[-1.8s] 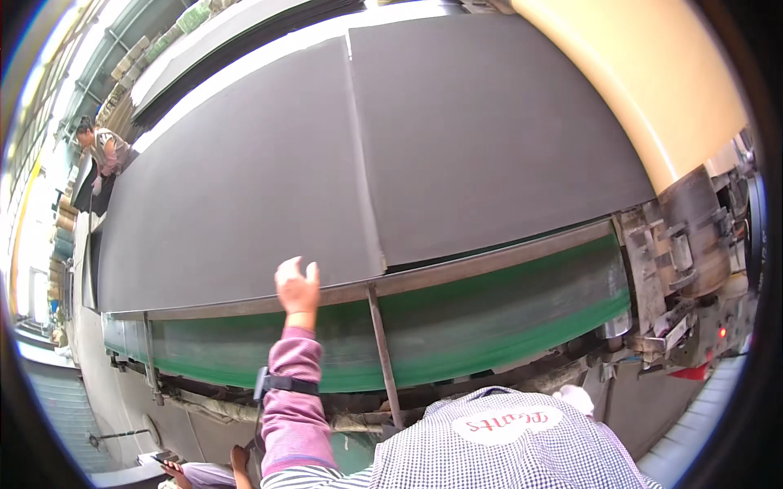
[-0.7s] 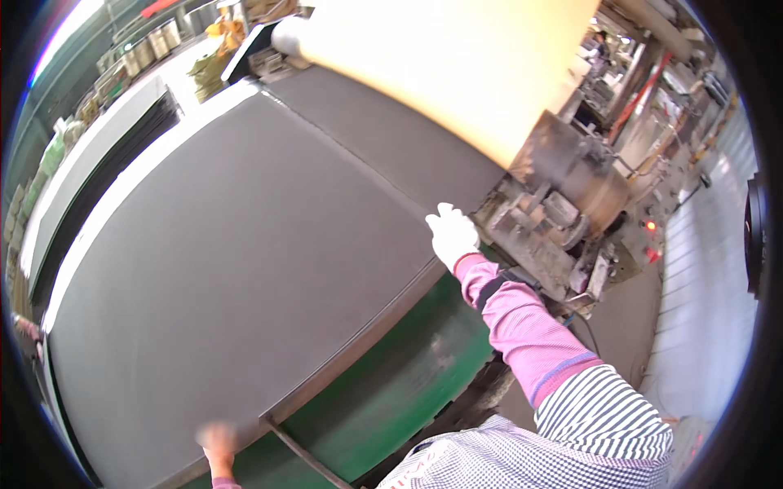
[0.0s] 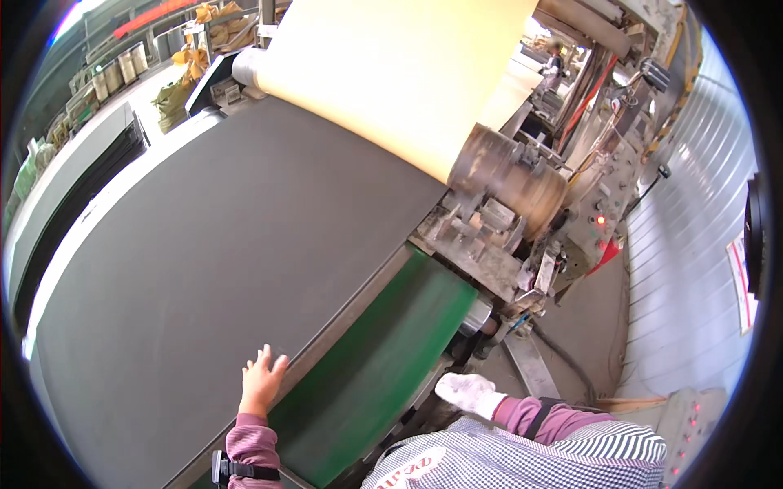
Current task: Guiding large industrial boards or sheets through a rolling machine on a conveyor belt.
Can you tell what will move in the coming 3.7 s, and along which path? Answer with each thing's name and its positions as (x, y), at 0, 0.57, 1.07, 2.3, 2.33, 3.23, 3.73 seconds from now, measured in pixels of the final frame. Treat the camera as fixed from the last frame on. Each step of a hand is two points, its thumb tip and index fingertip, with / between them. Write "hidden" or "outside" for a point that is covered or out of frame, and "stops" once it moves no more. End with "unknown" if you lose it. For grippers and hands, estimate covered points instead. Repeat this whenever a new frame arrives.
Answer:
large dark gray sheet: (208, 263) (231, 252) (247, 262) (255, 232) stops
large dark gray sheet: hidden hidden hidden (89, 427) (87, 415) (193, 290) (210, 273)
left hand: (277, 360)/(266, 350) (233, 418)/(224, 418) (250, 396)/(244, 390) (186, 442)/(186, 453) (189, 444)/(190, 455) (230, 420)/(215, 408) (297, 354)/(274, 345)
right hand: (443, 390)/(445, 387) (490, 428)/(493, 425) (477, 424)/(480, 421) (482, 393)/(487, 389) (484, 397)/(489, 392) (484, 420)/(487, 418) (479, 423)/(486, 420)

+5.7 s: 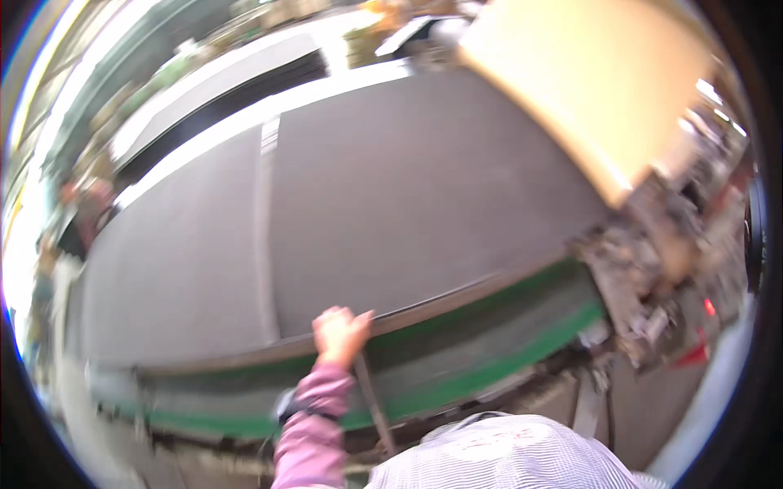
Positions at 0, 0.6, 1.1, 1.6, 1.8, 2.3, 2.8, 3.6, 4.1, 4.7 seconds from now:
large dark gray sheet: (416, 196) (408, 89) (408, 89) (408, 89) (408, 89) hidden hidden hidden hidden hidden
large dark gray sheet: (171, 257) (221, 242) (265, 206) (296, 194) (333, 190) (394, 185) (315, 209) (391, 195) (436, 192) (448, 181)
large dark gray sheet: hidden hidden hidden hidden hidden hidden (107, 292) (107, 292) (107, 292) (239, 242)
left hand: (356, 323)/(337, 326) (292, 329)/(268, 321) (234, 352)/(224, 351) (312, 350)/(305, 336) (356, 339)/(343, 320) (404, 293)/(392, 283) (341, 320)/(332, 331) (313, 337)/(287, 320) (394, 308)/(379, 296) (309, 328)/(284, 322)
right hand: (543, 435)/(545, 434) (400, 296)/(396, 282) (470, 264)/(467, 250) (536, 232)/(539, 228) (526, 246)/(523, 233) (510, 382)/(509, 380) (551, 411)/(555, 412) (534, 422)/(538, 421) (532, 427)/(537, 427) (433, 294)/(428, 279)

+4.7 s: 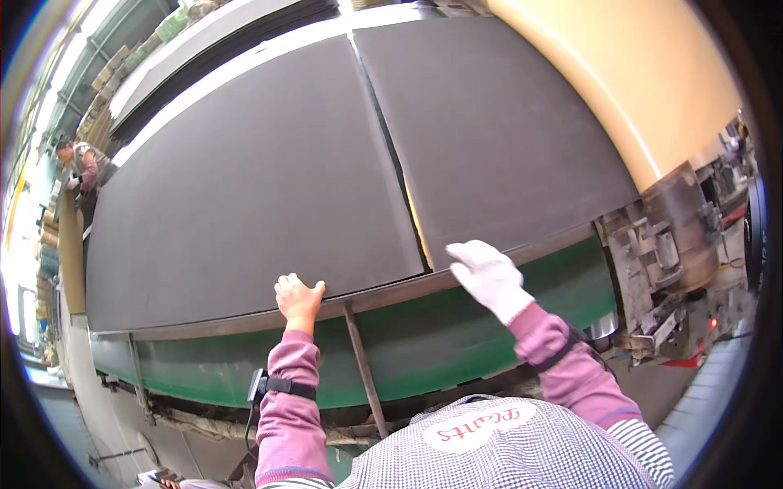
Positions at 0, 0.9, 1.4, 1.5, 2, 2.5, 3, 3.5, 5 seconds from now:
large dark gray sheet: (245, 189) (433, 126) (436, 131) (431, 137) (449, 129) (380, 150) (426, 154) (468, 143) (468, 143)
large dark gray sheet: hidden hidden hidden hidden (132, 173) (132, 173) (132, 173) (190, 204) (408, 143)
left hand: (318, 285)/(292, 277) (325, 297)/(324, 291) (450, 267)/(436, 247) (440, 256)/(429, 239) (330, 287)/(318, 291) (344, 282)/(337, 281) (351, 292)/(333, 291) (316, 262)/(298, 251) (312, 294)/(305, 301)
right hand: (462, 268)/(458, 250) (567, 218)/(569, 207) (527, 375)/(525, 369) (522, 379)/(519, 375) (525, 423)/(527, 422) (537, 405)/(539, 402) (521, 413)/(524, 412) unknown

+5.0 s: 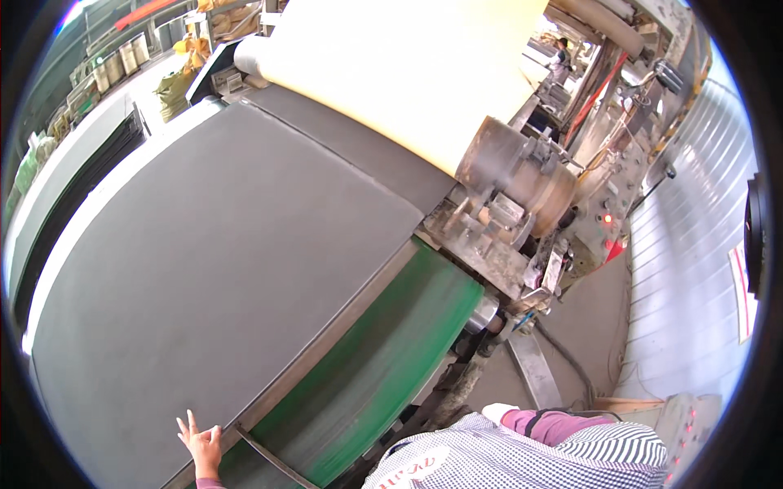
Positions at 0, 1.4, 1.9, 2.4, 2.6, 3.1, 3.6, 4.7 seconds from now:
large dark gray sheet: (208, 269) (204, 281) (244, 257) (231, 257) (303, 185) (303, 185) (303, 185) hidden
large dark gray sheet: hidden (77, 404) (77, 404) (77, 404) (88, 405) (121, 348) (167, 310) (224, 255)
left hand: (217, 429)/(216, 436) (255, 395)/(247, 396) (209, 430)/(205, 430) (289, 368)/(274, 371) (238, 384)/(219, 381) (229, 400)/(203, 400) (196, 443)/(191, 445) (194, 428)/(197, 433)
right hand: (483, 416)/(485, 416) outside (440, 476)/(450, 462) (441, 406)/(448, 402) (494, 393)/(500, 389) (485, 404)/(492, 400) (496, 413)/(501, 412) (484, 411)/(489, 409)

